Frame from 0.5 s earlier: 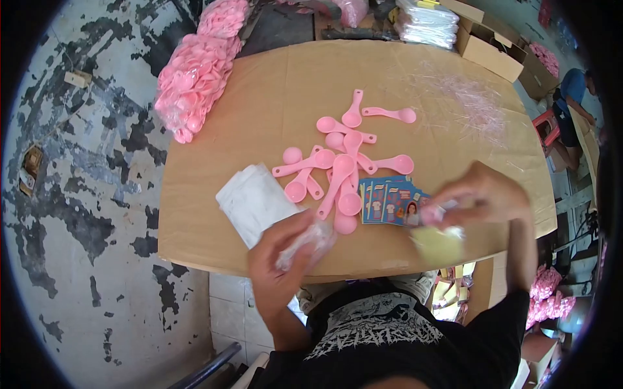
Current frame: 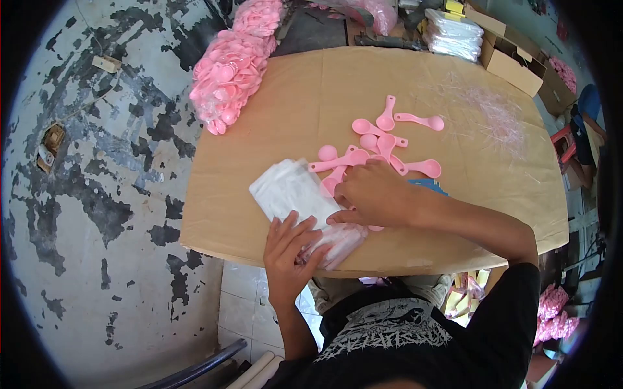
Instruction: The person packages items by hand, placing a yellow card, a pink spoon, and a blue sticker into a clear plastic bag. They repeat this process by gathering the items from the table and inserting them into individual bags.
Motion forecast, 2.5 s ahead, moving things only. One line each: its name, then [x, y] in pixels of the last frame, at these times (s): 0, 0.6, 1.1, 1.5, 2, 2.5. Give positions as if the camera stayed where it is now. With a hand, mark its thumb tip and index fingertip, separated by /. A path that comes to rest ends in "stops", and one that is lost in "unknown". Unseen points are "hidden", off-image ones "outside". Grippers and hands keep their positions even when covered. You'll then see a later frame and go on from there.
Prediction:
clear plastic bag: [310, 212] [321, 143] [362, 188] [368, 188] [364, 195] [403, 203]
blue picture sticker: [442, 209] [442, 209] [444, 211] [438, 172] [417, 187] [405, 197]
left hand: [323, 245]/[316, 233] [308, 241]/[308, 226] [367, 186]/[367, 165] [370, 179]/[369, 165] [383, 178]/[378, 164] [418, 199]/[408, 172]
right hand: [341, 213]/[351, 200] [372, 169]/[359, 164] [444, 192]/[439, 177] [448, 172]/[443, 171] [433, 190]/[424, 175] [431, 203]/[418, 188]

